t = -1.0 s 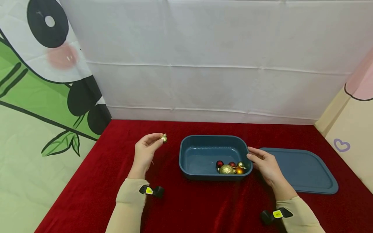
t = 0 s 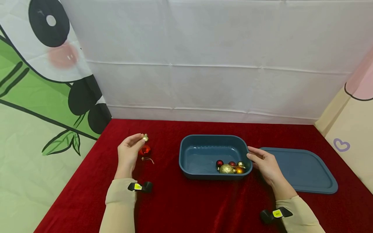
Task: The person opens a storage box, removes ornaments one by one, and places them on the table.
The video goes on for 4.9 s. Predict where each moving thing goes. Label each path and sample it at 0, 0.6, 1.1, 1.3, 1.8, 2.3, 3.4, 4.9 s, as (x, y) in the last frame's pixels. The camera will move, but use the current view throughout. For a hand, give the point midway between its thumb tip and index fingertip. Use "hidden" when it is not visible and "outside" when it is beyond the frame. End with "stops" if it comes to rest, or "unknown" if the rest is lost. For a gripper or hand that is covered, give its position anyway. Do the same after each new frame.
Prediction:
small shiny gold ball ornament: (145, 138) (140, 141) (136, 144) (137, 145) (138, 148) (137, 149) stops
left hand: (139, 137) (133, 139) (130, 142) (131, 143) (131, 146) (132, 146) (129, 142) (148, 136)

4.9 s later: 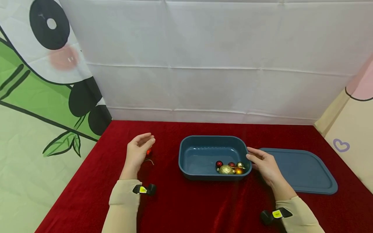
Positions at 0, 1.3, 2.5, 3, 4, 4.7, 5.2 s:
left hand: (148, 136) (185, 142) (210, 156) (214, 159) (216, 164) (216, 161) (215, 158)

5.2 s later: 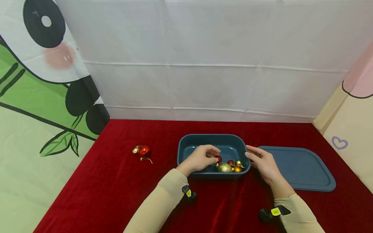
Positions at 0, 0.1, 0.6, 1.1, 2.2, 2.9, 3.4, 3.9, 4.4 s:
small dark red ball ornament: (219, 159) (218, 158) (213, 154) (206, 151) (191, 145) (179, 141) (171, 140) (167, 137) (158, 135)
left hand: (214, 156) (214, 154) (208, 152) (201, 148) (186, 144) (173, 141) (166, 139) (161, 137) (151, 134)

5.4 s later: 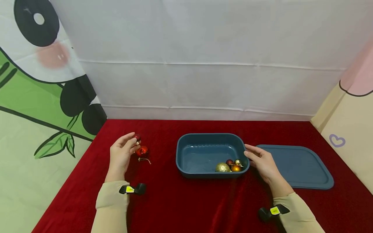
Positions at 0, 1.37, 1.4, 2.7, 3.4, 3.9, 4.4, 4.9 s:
small dark red ball ornament: (138, 137) (127, 148) (127, 148) (134, 153) stops
left hand: (131, 135) (122, 145) (122, 146) (126, 148) (123, 141) (131, 138) (144, 137) (158, 136)

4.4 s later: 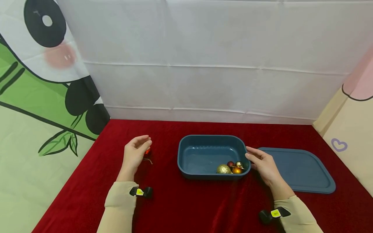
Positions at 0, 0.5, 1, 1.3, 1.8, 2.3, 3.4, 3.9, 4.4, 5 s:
large glittery gold ball ornament: (224, 170) (224, 170) (224, 170) (224, 170) (224, 170) (224, 170) (224, 171) (223, 169) (221, 162) (219, 158)
left hand: (146, 139) (160, 138) (172, 141) (180, 143) (194, 147) (208, 154) (219, 168) (218, 166) (216, 160) (213, 156)

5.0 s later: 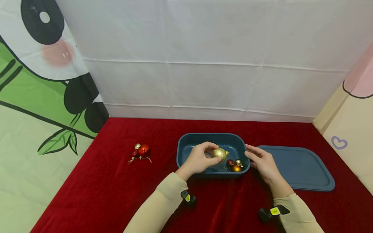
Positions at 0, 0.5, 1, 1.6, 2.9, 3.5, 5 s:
large glittery gold ball ornament: (219, 155) (213, 153) (207, 150) (198, 149) (168, 140) (151, 138) (126, 141)
left hand: (214, 153) (208, 152) (201, 149) (193, 148) (165, 138) (149, 137) (123, 139)

